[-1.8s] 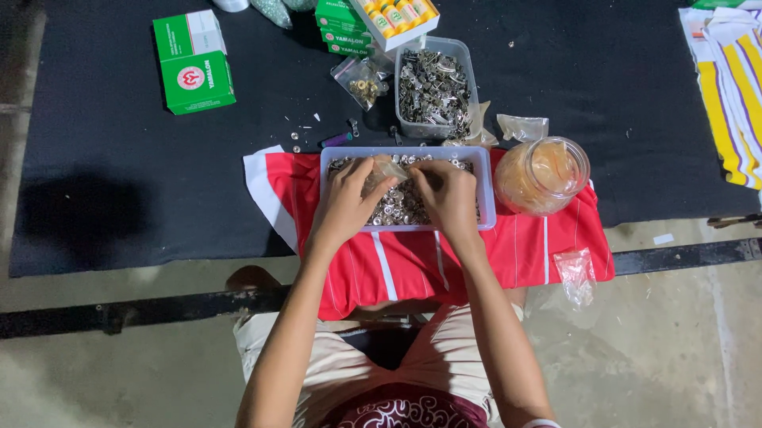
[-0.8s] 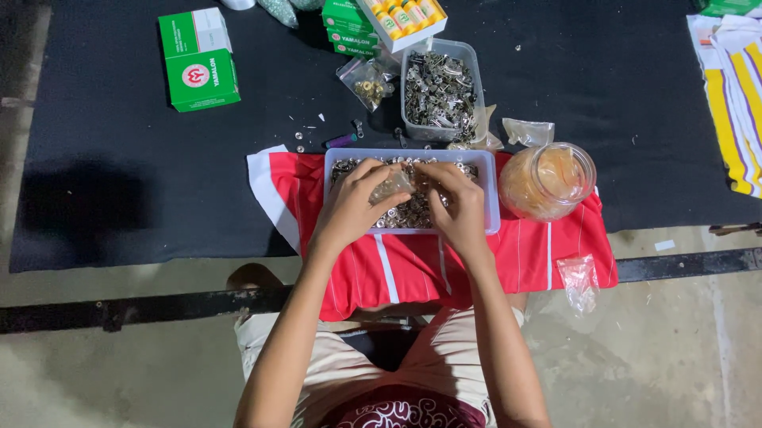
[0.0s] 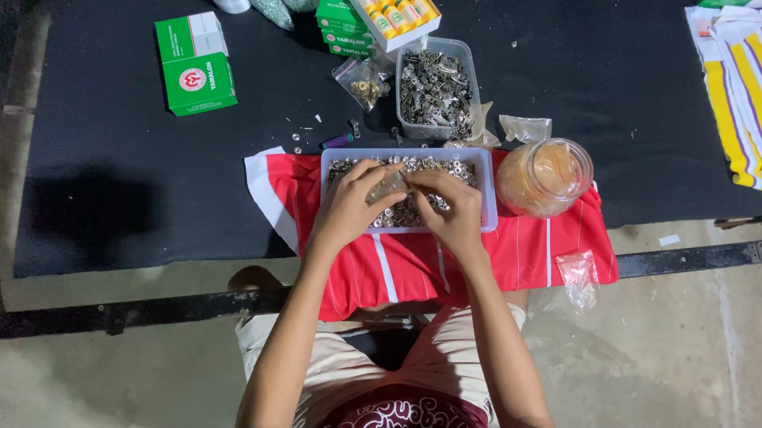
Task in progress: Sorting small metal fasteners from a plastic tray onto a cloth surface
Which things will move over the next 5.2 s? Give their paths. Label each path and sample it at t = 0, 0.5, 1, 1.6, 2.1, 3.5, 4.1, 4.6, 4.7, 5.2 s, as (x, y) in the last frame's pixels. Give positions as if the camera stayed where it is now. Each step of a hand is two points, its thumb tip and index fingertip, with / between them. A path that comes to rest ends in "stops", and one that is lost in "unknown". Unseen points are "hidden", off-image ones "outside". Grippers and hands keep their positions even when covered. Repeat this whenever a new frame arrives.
small clear plastic bag of metal fasteners: (387, 185) (387, 180) (370, 157) (374, 166) (369, 168) (377, 177) (386, 185) (385, 186) (387, 183) (373, 169)
left hand: (404, 196)/(395, 178) (400, 185)/(386, 179) (381, 166)/(372, 163) (379, 173)/(383, 171) (399, 191)/(352, 155) (395, 191)/(379, 165) (403, 205)/(401, 160) (402, 200)/(403, 168) (402, 195)/(401, 165) (388, 177)/(381, 160)
right hand: (413, 186)/(405, 182) (417, 188)/(414, 156) (420, 190)/(417, 167) (406, 196)/(403, 168) (415, 199)/(405, 168) (406, 196)/(400, 184) (411, 182)/(412, 177) (406, 188)/(406, 178) (416, 183)/(410, 173) (418, 185)/(418, 177)

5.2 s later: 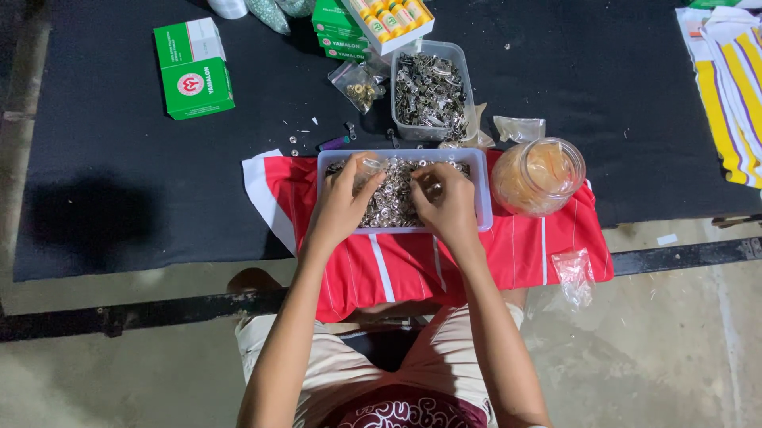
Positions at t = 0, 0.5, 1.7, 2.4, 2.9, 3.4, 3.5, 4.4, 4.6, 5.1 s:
small clear plastic bag of metal fasteners: (368, 170) (376, 181) (367, 171) (375, 174) (372, 184) (371, 180) (371, 178) (376, 186) stops
left hand: (383, 177)/(375, 161) (396, 195)/(383, 162) (379, 179)/(372, 162) (387, 183)/(386, 167) (385, 197)/(373, 171) (383, 190)/(374, 173) (382, 190)/(374, 172) (382, 196)/(378, 188) (386, 197)/(382, 192) (384, 193)/(389, 188)
right hand: (413, 186)/(413, 178) (416, 179)/(414, 174) (401, 189)/(401, 177) (400, 192)/(396, 184) (393, 202)/(393, 178) (398, 193)/(395, 185) (399, 188)/(394, 182) (411, 186)/(408, 179) (416, 178)/(413, 170) (403, 193)/(396, 178)

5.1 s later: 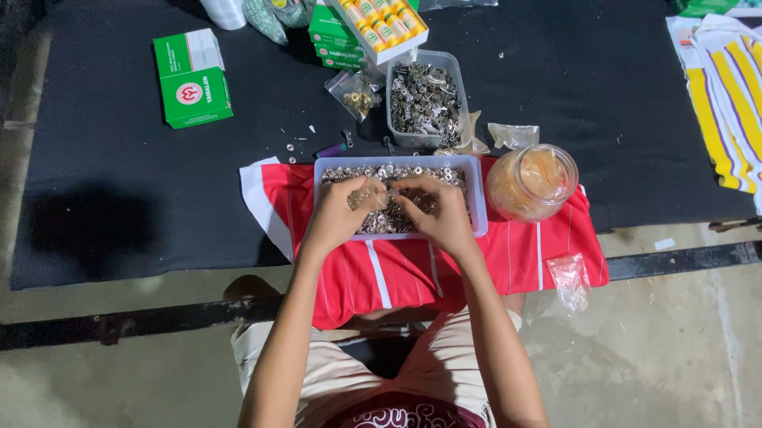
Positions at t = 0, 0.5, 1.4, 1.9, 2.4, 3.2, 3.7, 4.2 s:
small clear plastic bag of metal fasteners: (368, 195) (367, 195) (359, 180) (353, 171) (357, 178) (360, 180) (363, 183) (367, 182)
left hand: (380, 199)/(385, 194) (382, 205)/(386, 197) (380, 183)/(370, 175) (373, 178)/(356, 164) (376, 180)/(356, 178) (382, 184)/(367, 167) (384, 187)/(372, 170) (386, 190)/(375, 168)
right hand: (399, 198)/(392, 184) (397, 195)/(391, 187) (406, 194)/(400, 179) (397, 217)/(398, 200) (386, 224)/(388, 199) (389, 211)/(392, 190) (398, 201)/(399, 193) (404, 195)/(403, 181)

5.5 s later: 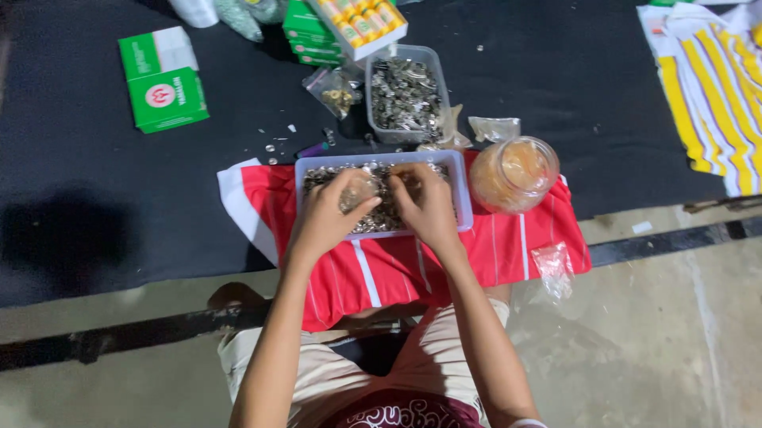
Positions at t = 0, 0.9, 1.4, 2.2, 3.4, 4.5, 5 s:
small clear plastic bag of metal fasteners: (358, 190) (348, 180) (338, 180) (347, 183) (355, 198) (353, 195) (358, 192)
left hand: (374, 205)/(368, 178) (366, 185)/(357, 169) (357, 183)/(342, 167) (361, 193)/(348, 170) (373, 201)/(380, 181) (371, 202)/(372, 184) (372, 196)/(376, 173)
right hand: (392, 180)/(392, 170) (382, 190)/(385, 173) (389, 190)/(387, 178) (393, 189)/(392, 182) (375, 206)/(373, 194) (376, 205)/(377, 186) (379, 194)/(378, 187)

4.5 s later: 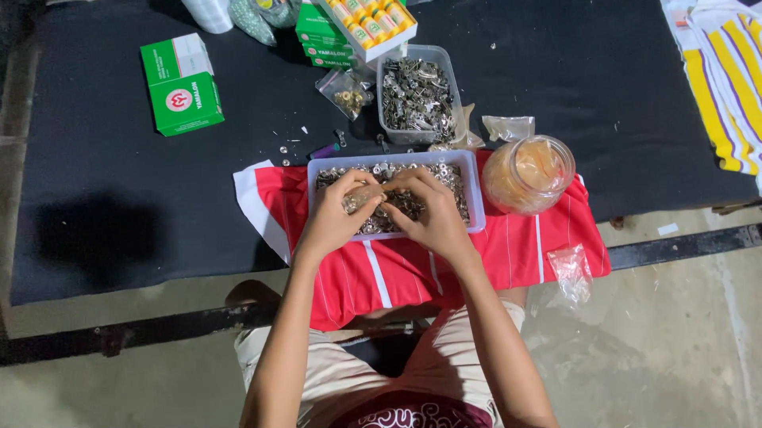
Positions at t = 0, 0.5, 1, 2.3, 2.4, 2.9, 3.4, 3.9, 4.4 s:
small clear plastic bag of metal fasteners: (363, 197) (368, 194) (370, 207) (367, 270) (365, 273) (353, 271) (358, 265) (368, 278) (374, 275)
left hand: (381, 204)/(382, 187) (382, 198)/(386, 175) (395, 221)/(396, 186) (377, 283)/(372, 254) (374, 287)/(374, 255) (354, 266)/(345, 248) (372, 269)/(368, 257) (366, 270)/(392, 266) (358, 252)/(393, 255)
right hand: (386, 208)/(387, 188) (389, 196)/(388, 190) (391, 205)/(388, 203) (392, 269)/(392, 261) (392, 274)/(386, 262) (397, 217)/(409, 199) (403, 209)/(409, 194) (416, 212)/(411, 195) (416, 201)/(417, 194)

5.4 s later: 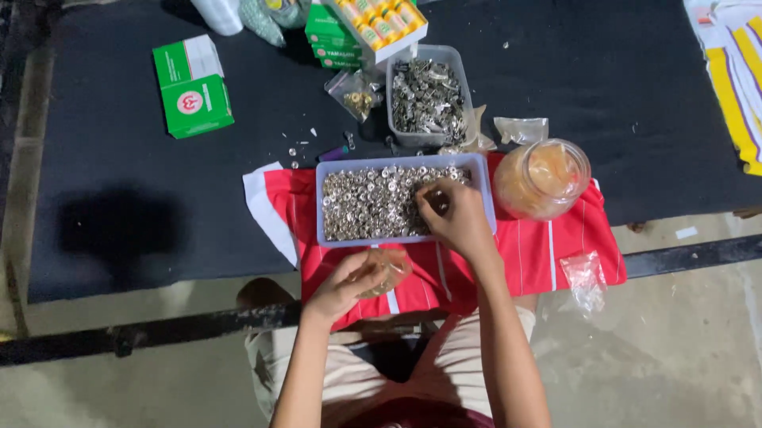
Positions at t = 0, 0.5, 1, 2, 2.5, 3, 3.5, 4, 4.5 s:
left hand: (384, 274)/(399, 257) (378, 270)/(386, 248) (378, 266)/(385, 250) (371, 263)/(382, 253) (372, 266)/(374, 259) (374, 265)/(383, 254) (380, 264)/(385, 256) (369, 266)/(383, 253) (373, 266)/(380, 250)
right hand: (419, 203)/(419, 194) (412, 210)/(411, 198) (419, 203)/(421, 195) (420, 202)/(423, 192) (413, 202)/(424, 194) (405, 197)/(411, 180) (405, 180)/(403, 169) (407, 184)/(406, 174) (407, 184)/(409, 176)

